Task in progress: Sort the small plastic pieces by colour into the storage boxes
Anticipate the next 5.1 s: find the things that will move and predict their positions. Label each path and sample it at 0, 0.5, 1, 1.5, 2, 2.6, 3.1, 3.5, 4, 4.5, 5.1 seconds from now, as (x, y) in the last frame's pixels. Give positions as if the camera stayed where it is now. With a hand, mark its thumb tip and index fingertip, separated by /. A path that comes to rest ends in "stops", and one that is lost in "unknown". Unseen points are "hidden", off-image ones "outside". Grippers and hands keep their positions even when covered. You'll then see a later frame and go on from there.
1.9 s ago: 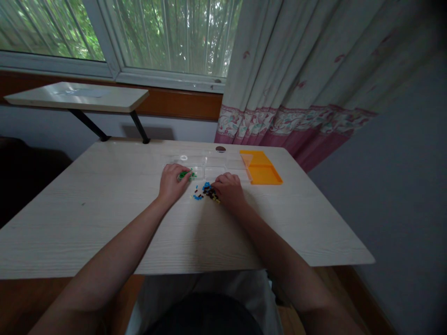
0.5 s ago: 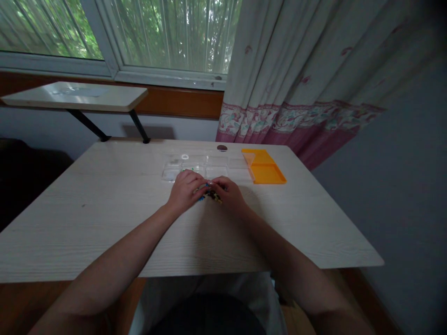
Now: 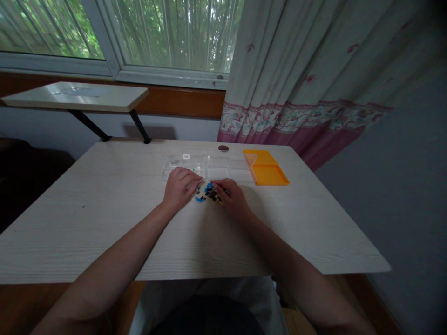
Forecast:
pile of small mixed-colour plastic pieces: (211, 194) (211, 194) (211, 194) (216, 192) (217, 191) (216, 190) (217, 189) (218, 189) stops
left hand: (200, 181)/(201, 180) (187, 172)/(188, 171) (200, 191)/(204, 187) (197, 201)/(205, 195) (206, 191)/(208, 182) (203, 191)/(212, 185) (206, 191)/(213, 185) (203, 188)/(210, 183) (201, 192)/(212, 185) (196, 192)/(203, 191) (202, 198)/(212, 201)
right hand: (216, 185)/(211, 183) (237, 182)/(230, 179) (232, 189)/(223, 183) (230, 190)/(220, 184) (230, 190)/(223, 184) (228, 191)/(216, 184) (226, 191)/(215, 183) (230, 188)/(220, 179) (229, 191)/(219, 177) (231, 190)/(220, 178) (231, 199)/(222, 205)

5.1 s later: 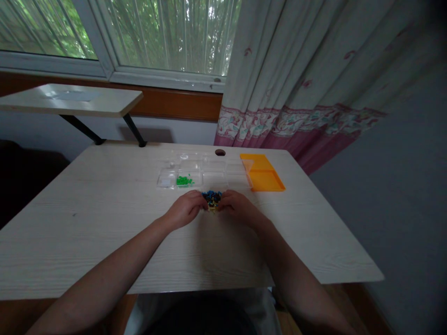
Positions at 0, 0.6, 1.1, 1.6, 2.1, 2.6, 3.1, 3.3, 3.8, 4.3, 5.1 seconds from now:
small cream plastic piece: hidden hidden hidden hidden hidden hidden (205, 192) (203, 191) (206, 192) (224, 180) hidden
left hand: (197, 206)/(207, 209) (190, 196)/(198, 203) (191, 197)/(199, 204) (190, 197)/(199, 203) (206, 209)/(209, 201) (209, 211)/(209, 206) (204, 193)/(203, 194) (202, 191)/(201, 193) (204, 192)/(203, 195) (208, 212)/(205, 203) (206, 200)/(204, 200)
right hand: (227, 207)/(217, 212) (224, 203)/(219, 200) (216, 206)/(214, 206) (228, 184)/(227, 184) (227, 180)/(227, 181) (225, 180)/(224, 180) (211, 195)/(210, 193) (206, 199)/(204, 195) (210, 193)/(208, 193) (227, 179)/(226, 179) (226, 181)/(223, 178)

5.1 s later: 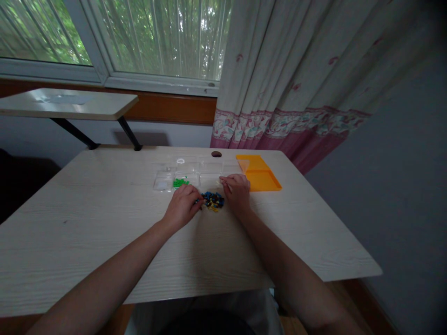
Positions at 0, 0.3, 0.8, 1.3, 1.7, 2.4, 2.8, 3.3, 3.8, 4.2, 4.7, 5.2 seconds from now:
small cream plastic piece: hidden hidden hidden hidden (203, 195) (221, 181) hidden hidden hidden hidden hidden hidden
small cream plastic piece: hidden hidden hidden hidden hidden hidden hidden (201, 193) (204, 193) (221, 180) hidden hidden
left hand: (203, 201)/(201, 202) (197, 191)/(197, 193) (200, 194)/(199, 196) (198, 191)/(198, 194) (201, 198)/(201, 198) (204, 206)/(203, 205) (203, 204)/(203, 203) (200, 195)/(200, 194) (200, 195)/(201, 195) (204, 205)/(207, 203) (206, 208)/(207, 204) (204, 201)/(203, 199)
right hand: (223, 181)/(220, 179) (207, 196)/(204, 191) (204, 197)/(202, 195) (205, 209)/(205, 204) (208, 201)/(208, 200) (225, 179)/(225, 181) (224, 179)/(222, 178) (206, 197)/(202, 193) (207, 194)/(206, 196) (224, 179)/(223, 180) (220, 181)/(217, 180) (215, 186)/(212, 185)

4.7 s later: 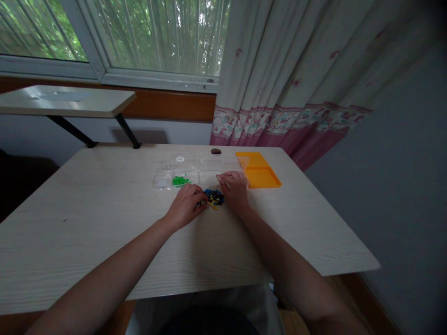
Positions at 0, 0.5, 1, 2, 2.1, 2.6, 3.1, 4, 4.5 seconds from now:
small cream plastic piece: hidden hidden (201, 190) (222, 177) hidden hidden hidden hidden hidden
left hand: (206, 206)/(207, 201) (204, 198)/(203, 196) (200, 191)/(199, 192) (202, 196)/(203, 195) (202, 198)/(205, 197) (209, 212)/(214, 204) (208, 209)/(211, 204) (205, 204)/(208, 202) (205, 205)/(205, 201)
right hand: (220, 178)/(217, 177) (215, 184)/(212, 182) (206, 194)/(203, 191) (224, 177)/(223, 178) (223, 178)/(221, 178) stops

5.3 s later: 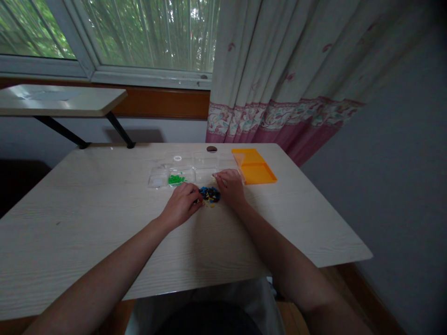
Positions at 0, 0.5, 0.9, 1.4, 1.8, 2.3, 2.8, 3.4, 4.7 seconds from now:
small cream plastic piece: hidden (196, 187) (200, 187) (217, 175) hidden hidden hidden hidden hidden
small cream plastic piece: hidden hidden hidden hidden hidden hidden (195, 189) (196, 190) (216, 174)
left hand: (201, 203)/(201, 202) (196, 188)/(196, 192) (194, 187)/(198, 190) (185, 195)/(185, 196) (190, 206)/(189, 199) (193, 203)/(192, 201) (195, 190)/(192, 194) (194, 189)/(192, 198) (187, 195)/(190, 193)
right hand: (216, 175)/(214, 177) (200, 194)/(197, 189) (204, 186)/(203, 187) (219, 175)/(218, 175) (220, 174)/(218, 176) (219, 174)/(217, 176) (200, 193)/(198, 187) (199, 195)/(196, 192) (220, 175)/(219, 175)

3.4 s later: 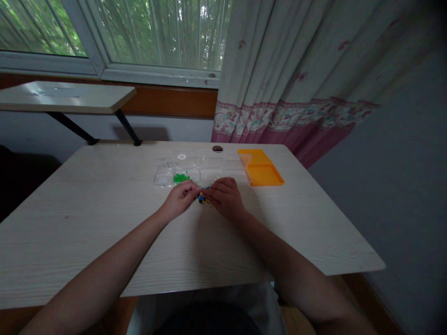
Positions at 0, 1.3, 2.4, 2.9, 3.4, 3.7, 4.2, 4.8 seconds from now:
small cream plastic piece: (201, 190) (222, 174) hidden hidden hidden hidden hidden hidden
small cream plastic piece: hidden hidden hidden (198, 186) (201, 189) (213, 179) (224, 172) hidden
left hand: (200, 189)/(197, 197) (192, 194)/(195, 192) (196, 193)/(196, 195) (198, 186)/(198, 191) (200, 188)/(199, 194) (197, 185)/(200, 190) (195, 186)/(197, 189) (195, 200)/(197, 197)
right hand: (204, 194)/(202, 192) (226, 175)/(224, 175) (225, 175)/(223, 176) (204, 195)/(200, 188) (204, 194)/(202, 193) (216, 181)/(215, 181) (227, 173)/(224, 173) (226, 174)/(224, 175)

